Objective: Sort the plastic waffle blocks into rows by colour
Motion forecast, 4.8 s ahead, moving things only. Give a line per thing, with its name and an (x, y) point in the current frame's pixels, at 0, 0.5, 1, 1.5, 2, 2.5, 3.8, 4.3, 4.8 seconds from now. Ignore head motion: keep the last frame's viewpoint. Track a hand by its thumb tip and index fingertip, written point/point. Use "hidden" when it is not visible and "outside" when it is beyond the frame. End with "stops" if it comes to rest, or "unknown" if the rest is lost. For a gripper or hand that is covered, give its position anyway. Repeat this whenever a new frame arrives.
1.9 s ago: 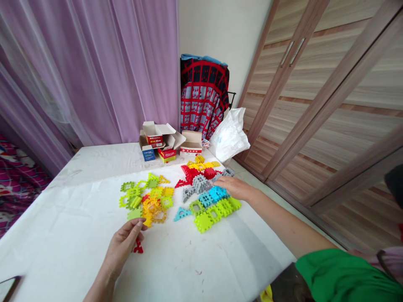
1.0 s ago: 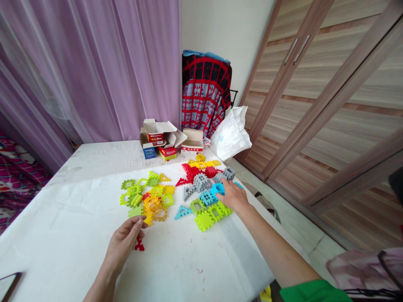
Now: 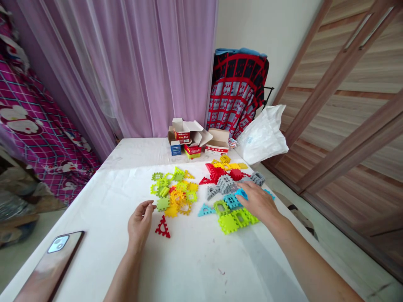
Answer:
yellow open-frame waffle block: (184, 207) (184, 207) (181, 211) (178, 218) (180, 215) (181, 217) (238, 158) (233, 161) (233, 160)
left hand: (152, 204)/(153, 202) (149, 204)/(151, 202) (165, 210)/(166, 202) (176, 216)/(176, 211) (176, 212)/(175, 214) (175, 212)/(175, 214) unknown
right hand: (238, 195)/(236, 186) (188, 216)/(186, 208) (182, 220)/(182, 203) (183, 217)/(182, 215) (186, 224)/(185, 209) (185, 228)/(185, 209) (237, 160)/(241, 157) (232, 162)/(238, 162) (236, 156)/(234, 158)

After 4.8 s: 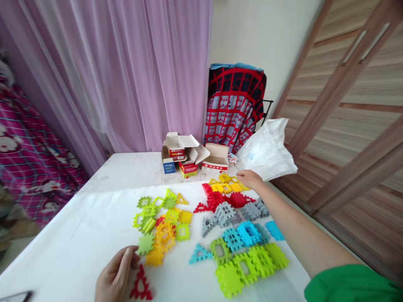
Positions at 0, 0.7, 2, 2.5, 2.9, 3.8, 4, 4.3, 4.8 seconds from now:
yellow triangular waffle block: (181, 200) (181, 201) (207, 181) (201, 181) (205, 178) (200, 180) (204, 178) (212, 181) (213, 182)
left hand: (134, 253)/(137, 253) (126, 233)/(133, 234) (132, 233)/(136, 235) (134, 234)/(137, 236) stops
right hand: (237, 178)/(234, 179) (186, 206)/(184, 201) (208, 179)/(215, 176) (200, 183)/(204, 180) (200, 179)/(204, 174) (203, 183)/(199, 182) (207, 181)/(204, 178) (216, 183)/(214, 180) (218, 184)/(215, 181)

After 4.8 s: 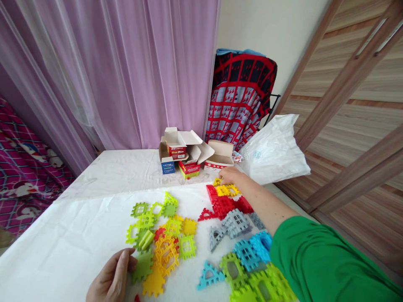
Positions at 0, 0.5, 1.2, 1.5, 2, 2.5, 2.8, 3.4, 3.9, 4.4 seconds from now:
green solid square waffle block: (169, 210) (169, 210) (167, 210) (167, 223) (167, 257) (174, 292) (179, 300) outside outside outside
left hand: (129, 256)/(131, 254) (131, 255)/(132, 254) (123, 252)/(132, 251) (121, 254)/(132, 251) (149, 271)/(153, 260) (165, 298)/(166, 280) outside/(166, 288) outside/(174, 278) outside/(171, 279) outside/(176, 287)

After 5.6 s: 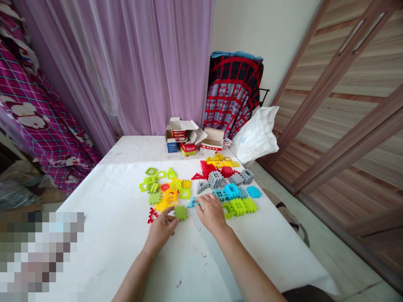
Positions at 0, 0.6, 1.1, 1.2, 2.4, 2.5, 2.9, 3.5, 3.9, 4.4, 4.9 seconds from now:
green solid square waffle block: (181, 213) (181, 203) (180, 207) stops
green solid square waffle block: (155, 198) (155, 198) (155, 198) (155, 198) (155, 198) (154, 194) (153, 193) (149, 192) (173, 207) (179, 206) (179, 206)
left hand: (178, 218)/(175, 209) (175, 208)/(175, 198) (172, 208)/(172, 200) (169, 206)/(169, 198) (154, 199)/(150, 192) (153, 199)/(150, 192) (153, 199)/(150, 190) (146, 196)/(145, 193) (172, 213)/(171, 201) (179, 214)/(176, 202) (180, 214)/(177, 201)
right hand: (198, 204)/(195, 204) (190, 221)/(187, 224) (189, 222)/(187, 225) (189, 222)/(187, 225) (189, 222)/(187, 226) (189, 222)/(187, 226) (189, 222)/(187, 226) (189, 223)/(187, 226) (189, 226)/(187, 230) stops

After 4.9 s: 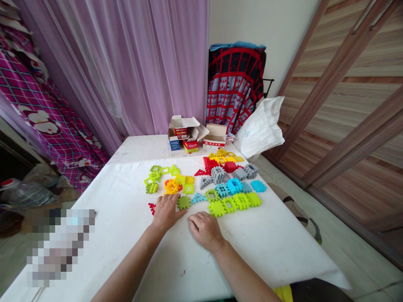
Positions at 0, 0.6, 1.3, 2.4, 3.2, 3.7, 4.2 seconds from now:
green solid square waffle block: (184, 203) (184, 203) (181, 204) (264, 197) stops
green solid square waffle block: (183, 201) (183, 201) (181, 203) (264, 196) (265, 196) stops
left hand: (184, 209)/(181, 197) (181, 208)/(178, 196) (146, 199)/(147, 194) (144, 199)/(143, 195) (145, 199)/(144, 195) (147, 202)/(148, 197) (150, 200)/(147, 191)
right hand: (193, 221)/(191, 224) (192, 220)/(190, 223) (183, 210)/(178, 202) (267, 203)/(258, 193) (272, 202)/(263, 195) (249, 195)/(247, 197) (184, 219)/(182, 223)

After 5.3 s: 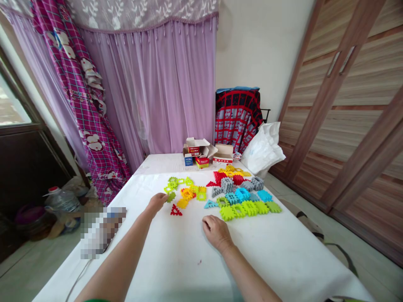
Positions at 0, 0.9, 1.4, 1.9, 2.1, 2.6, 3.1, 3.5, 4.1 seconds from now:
green ridged waffle block: (170, 197) (249, 202) (274, 203) stops
red triangular waffle block: (176, 211) (176, 211) (176, 211) (176, 211) (176, 211) (176, 211) (177, 213) (193, 219) (196, 198)
left hand: (170, 196)/(169, 199) (172, 206)/(172, 206) (162, 213)/(162, 210) (163, 214)/(163, 211) (164, 214)/(165, 212) (169, 212)/(170, 208) (177, 216)/(177, 217) (191, 213)/(191, 219) (198, 198)/(197, 201)
right hand: (207, 222)/(204, 225) (249, 209)/(247, 197) (283, 208)/(273, 200) (283, 209)/(270, 198) (276, 207)/(264, 199) (212, 221)/(205, 221) (208, 226)/(202, 226) (198, 214)/(195, 212) (221, 189)/(219, 190)

